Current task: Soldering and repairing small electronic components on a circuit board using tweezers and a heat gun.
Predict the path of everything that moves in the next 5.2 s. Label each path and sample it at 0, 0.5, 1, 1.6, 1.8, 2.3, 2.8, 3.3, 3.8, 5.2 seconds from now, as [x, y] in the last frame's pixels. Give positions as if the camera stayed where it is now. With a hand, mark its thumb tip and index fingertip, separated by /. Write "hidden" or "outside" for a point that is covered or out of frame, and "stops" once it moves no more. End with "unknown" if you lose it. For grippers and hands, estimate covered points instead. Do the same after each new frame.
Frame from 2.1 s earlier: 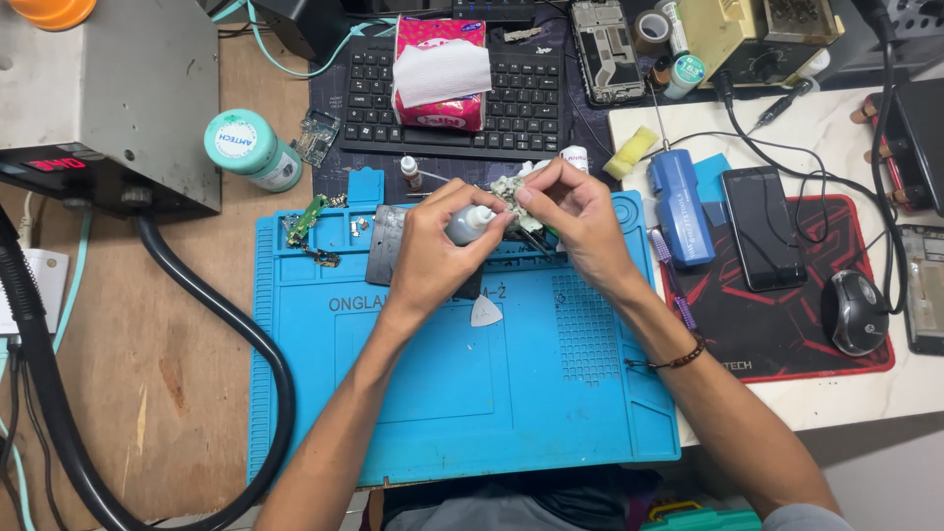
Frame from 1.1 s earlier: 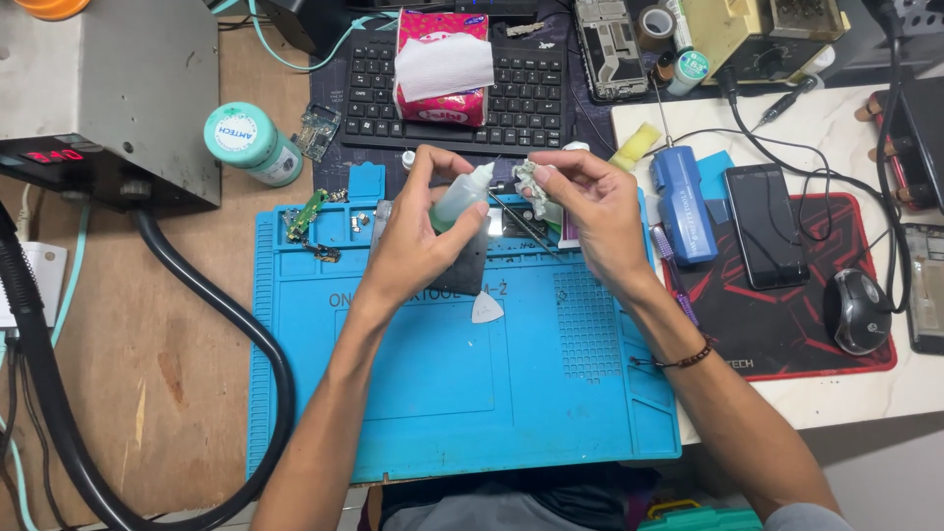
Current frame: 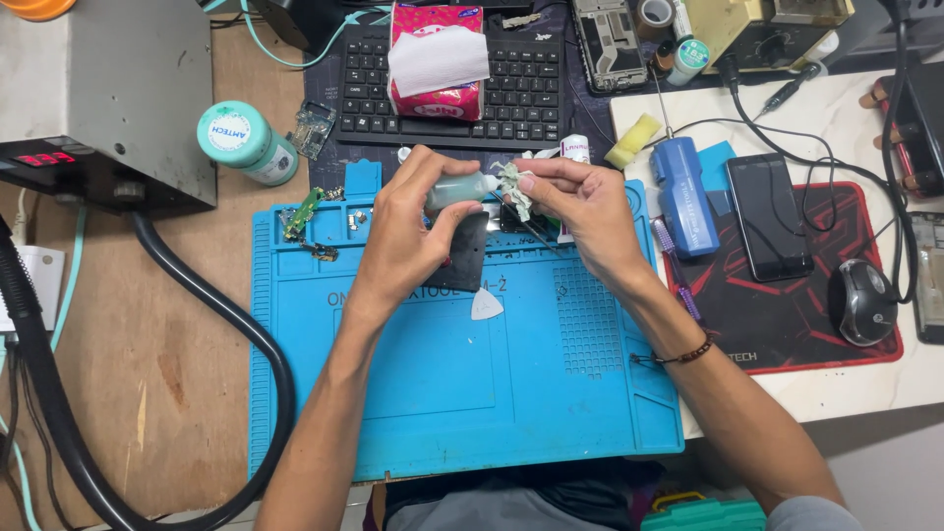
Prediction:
small clear squeeze bottle: [460, 189] [458, 190] [463, 189] [484, 153] stops
stained crumpled tissue wad: [515, 187] [513, 189] [518, 189] [533, 162] [528, 166] [445, 237] [437, 246] [436, 241] stops
dark board holder plate with colored pins: [447, 255] [447, 255] [447, 255] [447, 255] [447, 255] [420, 255] stops
left hand: [476, 200]/[479, 164] [474, 199]/[476, 166] [483, 202]/[480, 163] [486, 168]/[490, 132] [489, 162]/[489, 138] [407, 260]/[404, 204] [424, 288]/[402, 205] [426, 289]/[404, 205] [427, 286]/[404, 204] [431, 293]/[403, 212]
right hand: [519, 182]/[517, 160] [517, 183]/[515, 161] [523, 180]/[518, 160] [543, 161]/[545, 137] [538, 167]/[536, 145] [459, 243]/[443, 232] [454, 256]/[441, 252] [450, 252]/[443, 248] [449, 251]/[444, 248] [443, 247]/[434, 246]

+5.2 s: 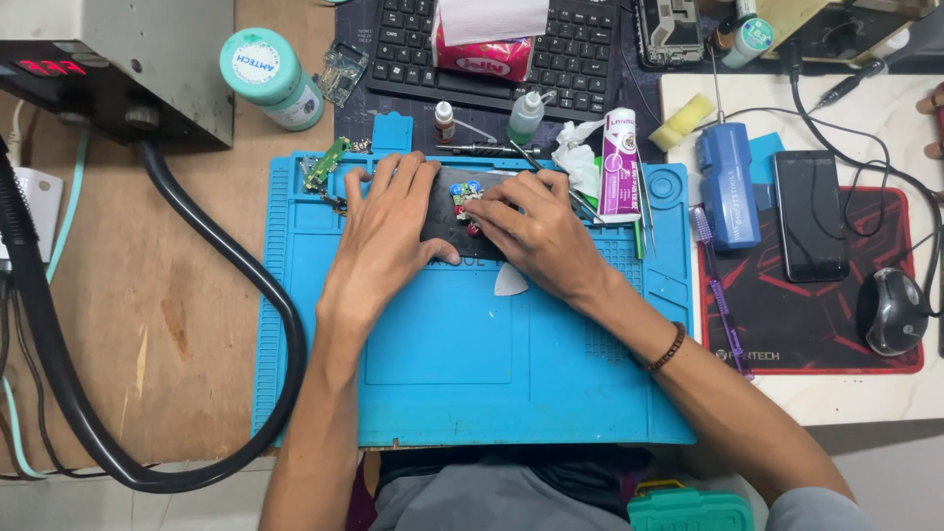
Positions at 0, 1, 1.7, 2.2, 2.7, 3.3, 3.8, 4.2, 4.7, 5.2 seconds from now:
stained crumpled tissue wad: [466, 204] [535, 207] stops
metal tweezers: [647, 204] [647, 204] [647, 204] [647, 204] [647, 204] [646, 166] [671, 93] [563, 190] [509, 239] [506, 235]
crumpled white tissue: [577, 156] [577, 156] [563, 134] [565, 133] [564, 142] stops
left hand: [457, 261]/[438, 172] [460, 261]/[438, 170] [457, 257]/[442, 170] [466, 261]/[453, 167] [549, 242]/[541, 194] [565, 251]/[565, 220] [492, 255]/[453, 143] [480, 258]/[454, 159] [501, 249]/[454, 164] [495, 242]/[453, 165]
right hand: [478, 213]/[469, 211] [559, 163]/[529, 151] [548, 185]/[542, 165] [555, 195]/[547, 165] [645, 183]/[648, 177] [642, 192]/[649, 168] [683, 114]/[675, 101] [585, 218]/[570, 210] [532, 255]/[541, 265] [514, 248]/[523, 248]

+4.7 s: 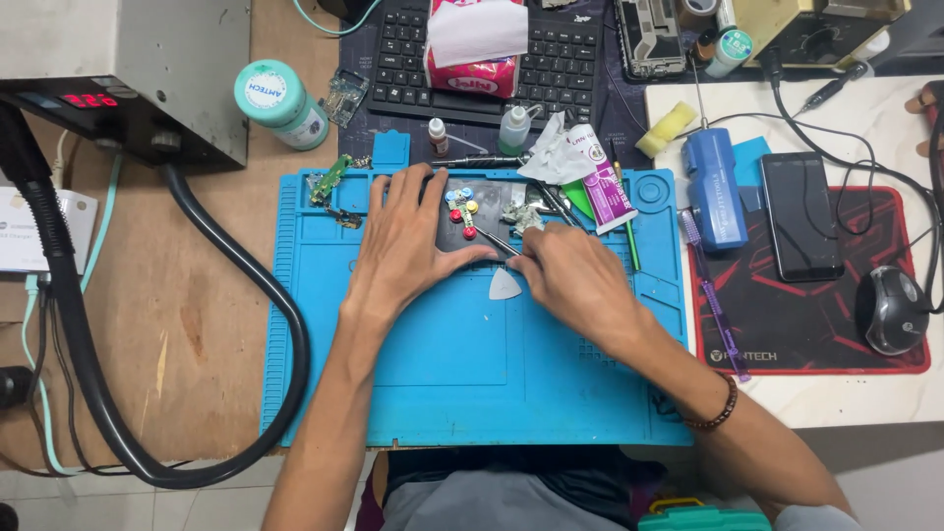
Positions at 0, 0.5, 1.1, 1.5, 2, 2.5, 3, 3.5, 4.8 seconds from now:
left hand: [493, 254]/[447, 175] [487, 248]/[446, 176] [490, 246]/[445, 176] [490, 246]/[447, 176] [492, 243]/[445, 175] [495, 241]/[443, 173] [494, 240]/[444, 173] [489, 239]/[444, 173] [470, 214]/[444, 187]
right hand: [522, 259]/[532, 268] [505, 252]/[514, 252] [511, 256]/[518, 252] [502, 267]/[511, 274] [520, 255]/[513, 258] [543, 234]/[527, 237] [541, 240]/[525, 244] [519, 246]/[509, 248] [511, 247]/[511, 238]

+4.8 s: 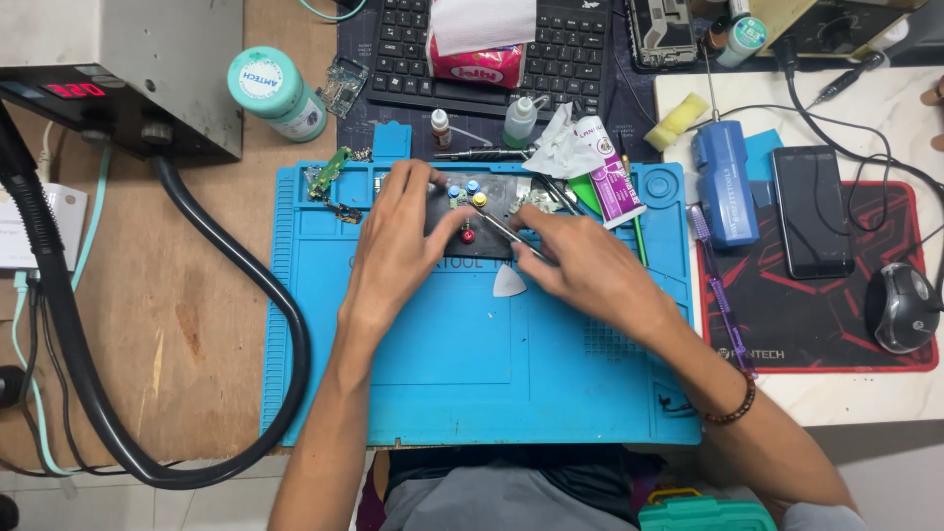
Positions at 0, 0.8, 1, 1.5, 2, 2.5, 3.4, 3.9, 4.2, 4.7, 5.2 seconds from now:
stained crumpled tissue wad: [534, 204] [534, 204] [534, 204] hidden hidden hidden [530, 209] [536, 212] [537, 208] [570, 162] [598, 141]
metal tweezers: [504, 232] [522, 235] [522, 229] [508, 229] [543, 253] stops
small green circuit board: [466, 211] [468, 222] [469, 225] [493, 216] [522, 206] [530, 206] [491, 188] [483, 183] [479, 196] hidden hidden
left hand: [475, 211]/[448, 182] [462, 212]/[474, 211] [464, 214]/[475, 218] [491, 218]/[489, 216] [514, 227]/[526, 229] [518, 226]/[527, 216] [485, 210]/[476, 209] [474, 204]/[466, 197] [474, 204]/[475, 200] [492, 168]/[494, 155] [537, 135]/[524, 104]
right hand: [517, 246]/[517, 235] [523, 241]/[523, 234] [526, 237]/[529, 231] [526, 244]/[528, 229] [533, 216]/[523, 225] [538, 213]/[531, 226] [532, 213]/[547, 204] [528, 187]/[539, 179] [534, 212]/[541, 204] [569, 143]/[557, 130] [586, 148]/[591, 109]

